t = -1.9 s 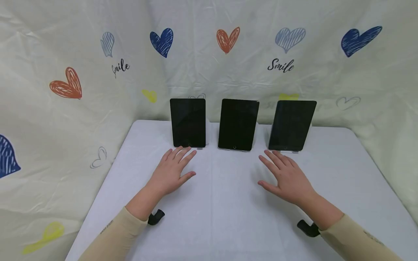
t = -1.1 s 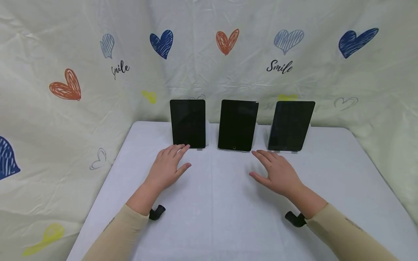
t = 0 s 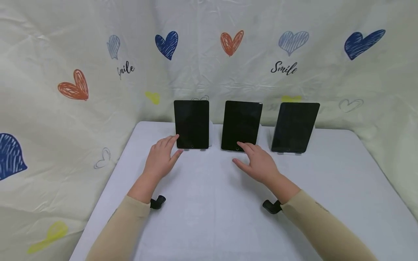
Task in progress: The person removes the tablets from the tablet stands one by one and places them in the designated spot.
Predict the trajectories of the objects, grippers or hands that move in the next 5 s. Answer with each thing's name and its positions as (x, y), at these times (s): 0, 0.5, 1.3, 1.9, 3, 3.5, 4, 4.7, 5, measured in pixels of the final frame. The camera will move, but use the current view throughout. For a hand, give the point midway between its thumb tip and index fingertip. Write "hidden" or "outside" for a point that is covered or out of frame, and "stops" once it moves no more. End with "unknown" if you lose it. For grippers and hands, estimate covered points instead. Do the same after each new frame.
left hand: (186, 144) (182, 139) (181, 132) (180, 126) (183, 122) (180, 124) stops
right hand: (241, 152) (233, 145) (226, 137) (217, 128) (212, 121) (212, 122) stops

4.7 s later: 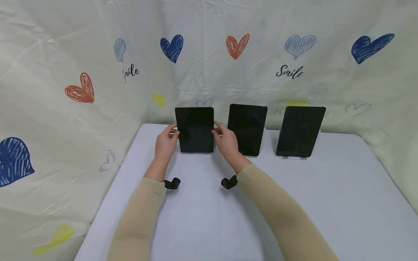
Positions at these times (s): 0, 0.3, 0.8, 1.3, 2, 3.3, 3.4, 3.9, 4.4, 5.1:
black tablet: (195, 130) (195, 132) (198, 137) (200, 146) (202, 165) (204, 190) (204, 191) (205, 193) (218, 200) (218, 200)
left hand: (183, 128) (182, 128) (183, 131) (184, 136) (184, 151) (184, 174) (184, 174) (184, 175) (185, 171) (193, 160)
right hand: (218, 126) (218, 128) (220, 131) (222, 136) (221, 152) (218, 173) (219, 173) (219, 175) (221, 174) (236, 165)

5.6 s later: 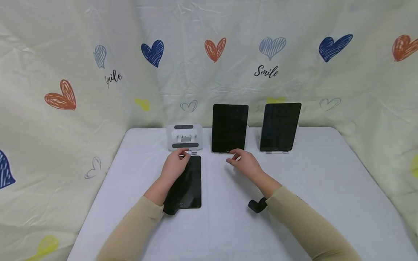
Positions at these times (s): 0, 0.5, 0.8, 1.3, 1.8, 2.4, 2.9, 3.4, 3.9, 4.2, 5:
left hand: (195, 152) (205, 144) (211, 140) (215, 132) (217, 124) (219, 122) (218, 123) (218, 123) (217, 121) (217, 121) (216, 128)
right hand: (234, 157) (245, 147) (249, 140) (254, 133) (254, 125) (251, 124) (251, 124) (253, 125) (252, 124) (252, 123) (253, 129)

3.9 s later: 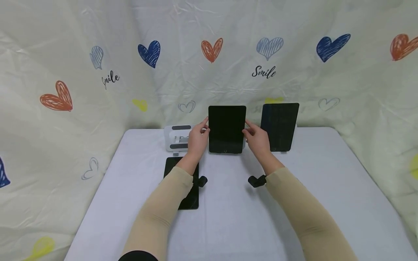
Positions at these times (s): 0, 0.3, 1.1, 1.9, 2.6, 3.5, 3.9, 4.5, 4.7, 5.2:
black tablet: (227, 129) (226, 129) (227, 137) (229, 158) (232, 175) (232, 183) (232, 184) (233, 187) (240, 188) (240, 188)
left hand: (214, 122) (214, 121) (213, 129) (215, 147) (218, 163) (217, 172) (217, 173) (217, 173) (218, 169) (223, 162)
right hand: (250, 124) (250, 124) (251, 129) (253, 148) (254, 162) (252, 173) (252, 174) (252, 174) (253, 173) (259, 167)

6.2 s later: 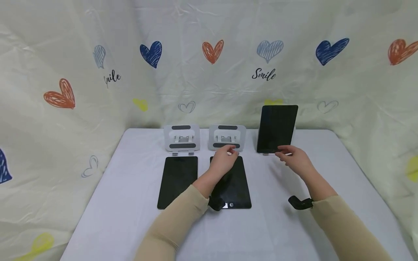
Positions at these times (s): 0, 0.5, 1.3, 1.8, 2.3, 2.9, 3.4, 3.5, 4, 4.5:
black tablet: (277, 129) (277, 129) (277, 129) (277, 129) (278, 129) (280, 130) (281, 129) (282, 129) (281, 135) (281, 144)
left hand: (243, 149) (256, 140) (266, 126) (267, 126) (268, 125) (268, 126) (269, 125) (269, 125) (268, 129) (268, 136)
right hand: (283, 151) (297, 140) (301, 128) (299, 126) (301, 127) (303, 127) (306, 126) (306, 127) (307, 131) (307, 139)

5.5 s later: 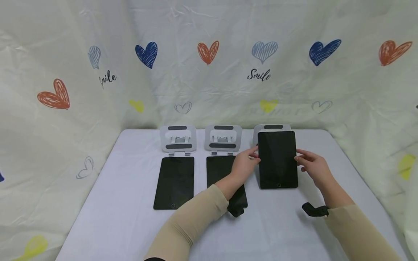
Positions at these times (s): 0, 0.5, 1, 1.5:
black tablet: (278, 159) (281, 168) (284, 175) (286, 182)
left hand: (265, 153) (268, 161) (270, 172) (271, 179)
right hand: (302, 153) (304, 160) (306, 168) (307, 175)

